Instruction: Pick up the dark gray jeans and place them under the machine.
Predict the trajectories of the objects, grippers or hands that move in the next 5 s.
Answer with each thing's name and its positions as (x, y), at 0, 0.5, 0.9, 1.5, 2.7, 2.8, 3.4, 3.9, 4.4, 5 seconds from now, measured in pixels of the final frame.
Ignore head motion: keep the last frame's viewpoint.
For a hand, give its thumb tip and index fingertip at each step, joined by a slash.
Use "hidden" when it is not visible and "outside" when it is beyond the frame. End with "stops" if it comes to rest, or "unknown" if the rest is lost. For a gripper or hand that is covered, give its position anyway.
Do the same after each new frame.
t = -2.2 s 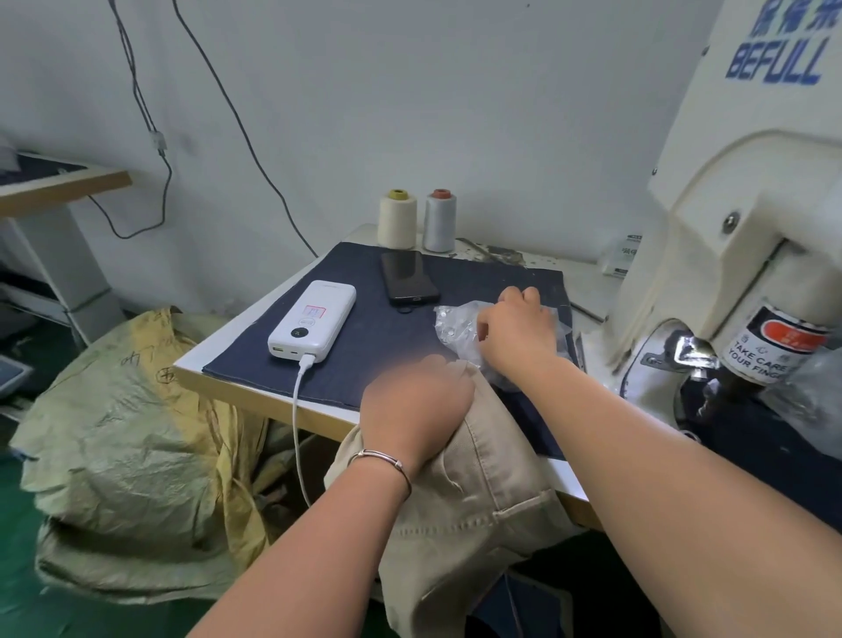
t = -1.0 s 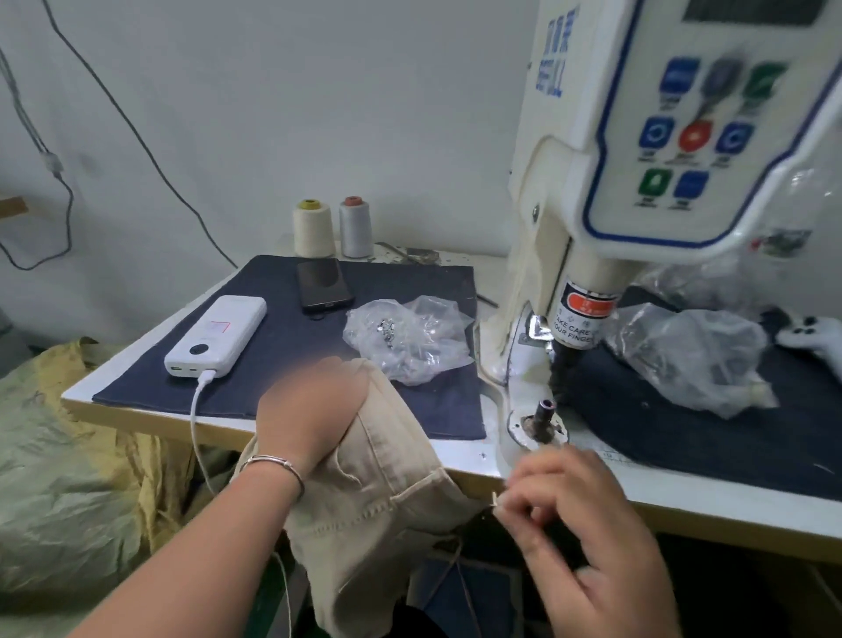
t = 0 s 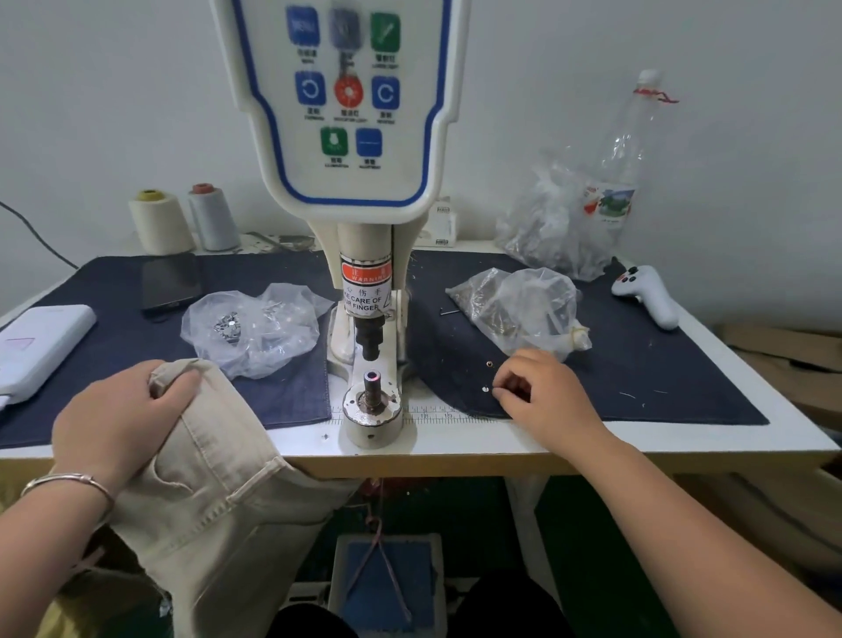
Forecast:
beige trousers: (224, 506) (227, 506) (226, 503) (222, 504) (221, 503) (220, 504) outside outside outside (437, 594)
small silver rivet: (485, 389) (486, 387) (447, 382) (372, 371) stops
left hand: (192, 367)/(175, 396) (191, 366)/(175, 397) (188, 366)/(173, 397) (182, 362)/(161, 403) (183, 364)/(165, 401) (185, 362)/(166, 400) (202, 415)/(164, 465) (341, 404)/(358, 426) outside (346, 491)/(391, 483)
right hand: (497, 389)/(498, 393) (482, 384)/(484, 382) (480, 368)/(479, 372) (372, 366)/(371, 367) (381, 367)/(380, 369) (405, 370)/(400, 373) (225, 633)/(266, 501) (419, 608)/(470, 607) outside (469, 466)/(437, 472)

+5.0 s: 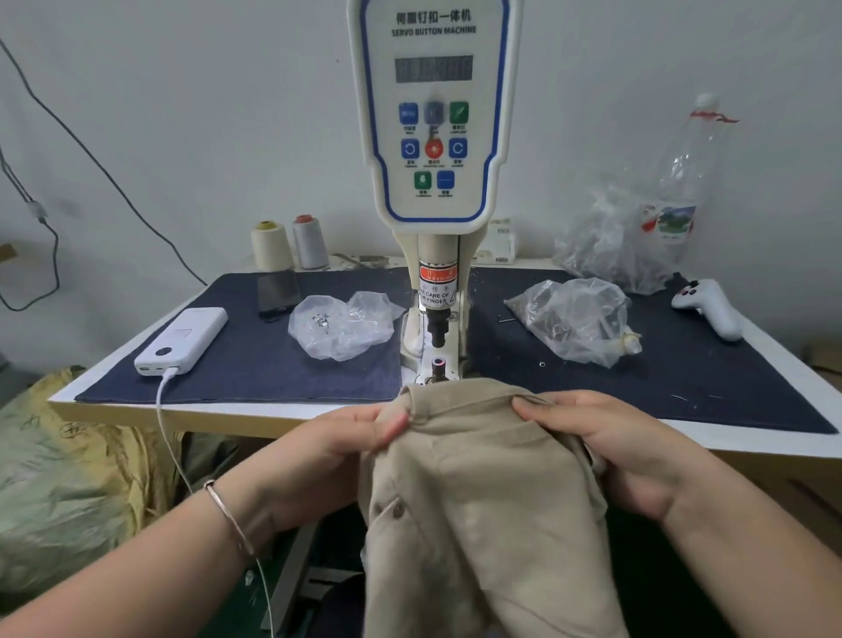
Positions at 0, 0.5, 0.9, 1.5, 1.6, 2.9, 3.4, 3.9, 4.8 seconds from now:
beige trousers: (487, 513) (438, 476) (436, 448) (438, 448) (441, 448) (446, 453) (446, 453) (447, 461) (447, 467)
left hand: (422, 421)/(453, 435) (413, 391)/(410, 409) (411, 357)/(406, 377) (407, 357)/(413, 360) (412, 350)/(416, 365) (415, 343)/(412, 378) (415, 341)/(396, 380) (417, 342)/(399, 379) (406, 345)/(397, 360)
right hand: (514, 416)/(489, 432) (468, 373)/(464, 385) (469, 350)/(465, 363) (486, 337)/(486, 353) (483, 337)/(478, 360) (488, 353)/(483, 364) (491, 354)/(485, 367) stops

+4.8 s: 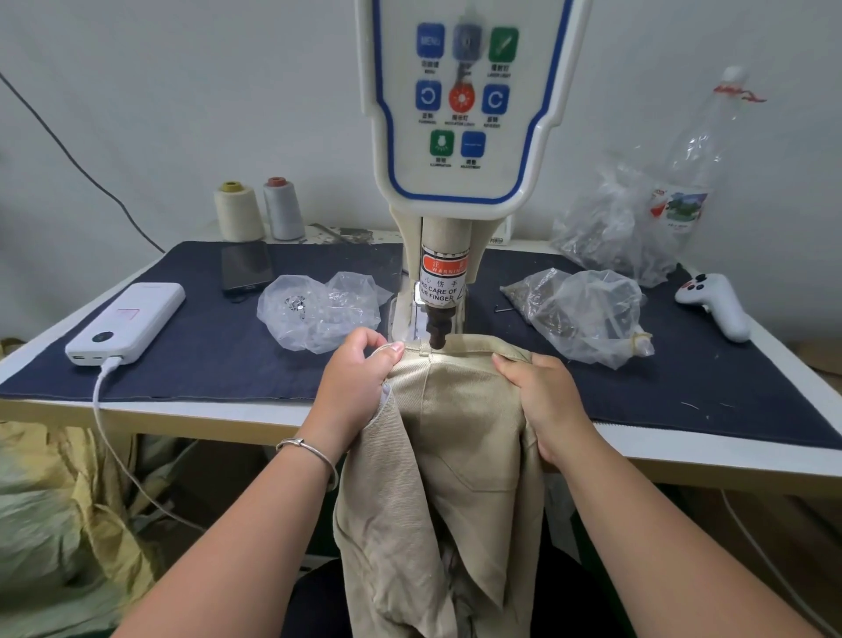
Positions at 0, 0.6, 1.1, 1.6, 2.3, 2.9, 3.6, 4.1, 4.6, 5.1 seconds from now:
beige trousers: (441, 480) (441, 479) (442, 480) (441, 481) (426, 554) (461, 588) (401, 554) (320, 466) stops
left hand: (396, 340)/(386, 357) (394, 341)/(386, 357) (394, 341)/(386, 357) (392, 339)/(387, 358) (334, 408)/(316, 438) (436, 510)/(447, 500) (401, 496)/(412, 490) (333, 353)/(340, 364) (306, 343)/(315, 352) (304, 342)/(313, 350)
right hand: (493, 353)/(489, 367) (492, 353)/(489, 370) (493, 354)/(487, 366) (489, 348)/(478, 355) (528, 471)/(480, 442) (508, 529)/(469, 483) (515, 406)/(521, 393) (583, 326)/(570, 330) (564, 324)/(562, 324) (578, 326)/(572, 337)

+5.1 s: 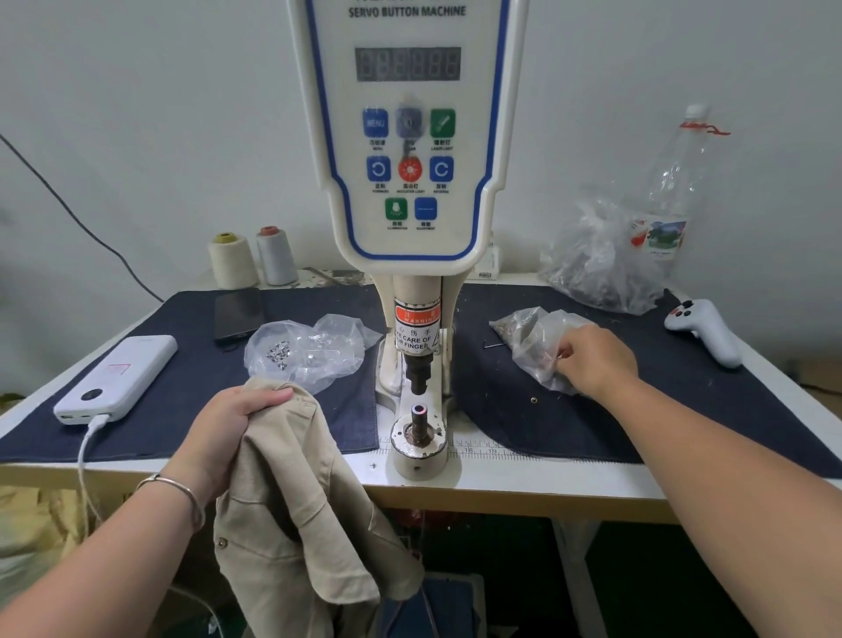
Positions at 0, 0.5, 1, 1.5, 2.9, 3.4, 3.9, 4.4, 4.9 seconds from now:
small brass rivet cap: hidden hidden hidden (576, 349) (418, 395) (417, 395) (419, 393) hidden hidden
right hand: (566, 360)/(560, 372) (560, 365)/(558, 371) (574, 356)/(563, 362) (583, 350)/(576, 352) (430, 393)/(428, 382) (429, 391)/(434, 382) (444, 402)/(440, 382) (458, 422)/(447, 404) (295, 339)/(275, 329)

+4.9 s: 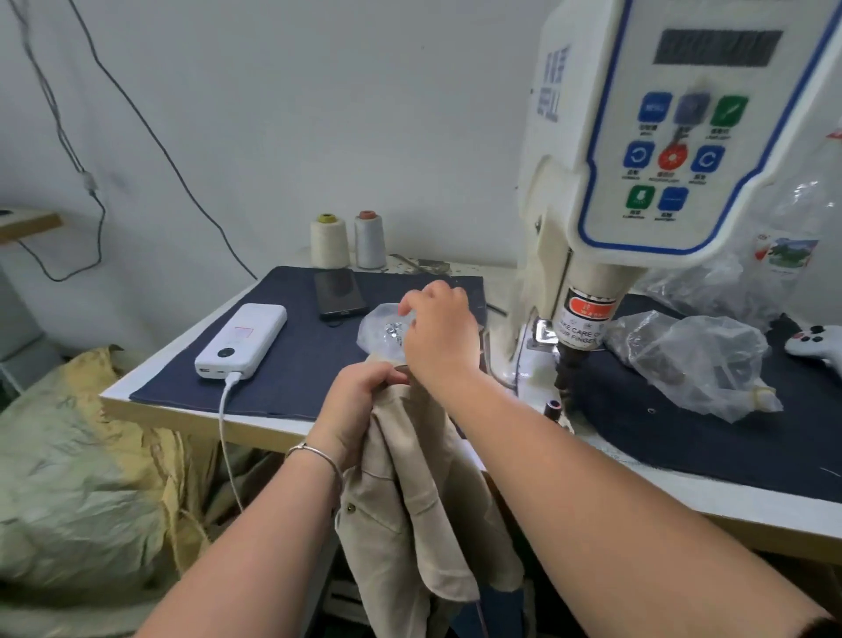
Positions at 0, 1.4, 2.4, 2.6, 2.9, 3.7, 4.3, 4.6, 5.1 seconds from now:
small silver rivet: hidden hidden (392, 334) (401, 309) (405, 310) (575, 397) (559, 400) (561, 400) (566, 400)
right hand: (423, 321)/(401, 310) (402, 329)/(397, 322) (410, 317)/(402, 316) (417, 299)/(411, 304) (403, 306)/(402, 311) (570, 394)/(575, 400) (549, 392)/(552, 382) (547, 395)/(550, 388) (550, 393)/(569, 393)

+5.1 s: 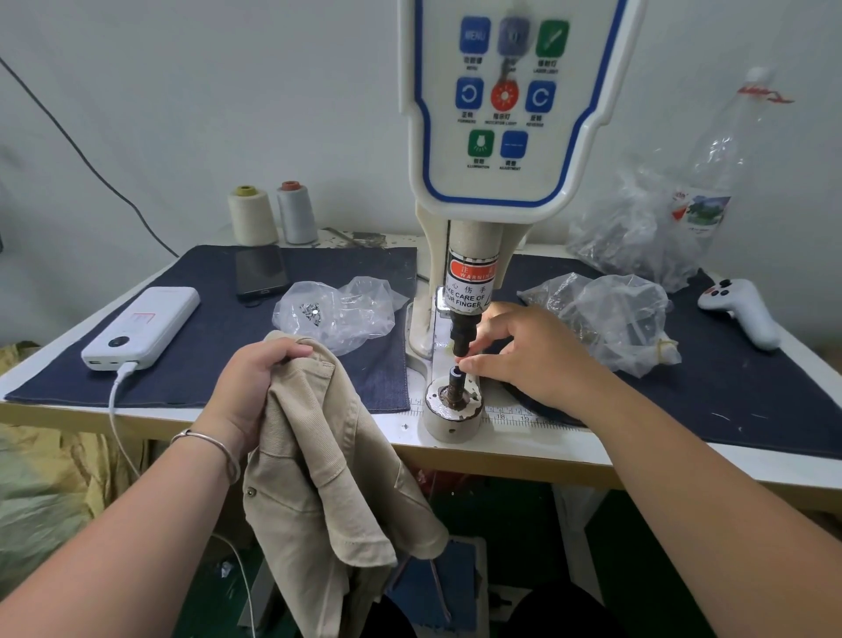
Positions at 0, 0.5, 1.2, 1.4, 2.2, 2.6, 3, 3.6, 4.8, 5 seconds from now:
beige trousers: (331, 484) (319, 504) (455, 624) (511, 612) (476, 477) (467, 474) (472, 474) (472, 471) (463, 478) (462, 481)
left hand: (309, 347)/(313, 355) (342, 391)/(337, 408) (429, 517)/(444, 533) (419, 566)/(466, 540) (426, 347)/(401, 372) (424, 348)/(376, 371) (422, 348)/(390, 391) (402, 359)/(377, 376) (381, 352)/(397, 357) (379, 353)/(398, 357)
right hand: (452, 361)/(464, 360) (503, 451)/(501, 459) (568, 624)/(468, 550) (570, 549)/(488, 486) (480, 341)/(481, 354) (478, 346)/(509, 370) (481, 348)/(502, 381) (479, 344)/(484, 377) (502, 343)/(507, 360) (506, 341)/(506, 358)

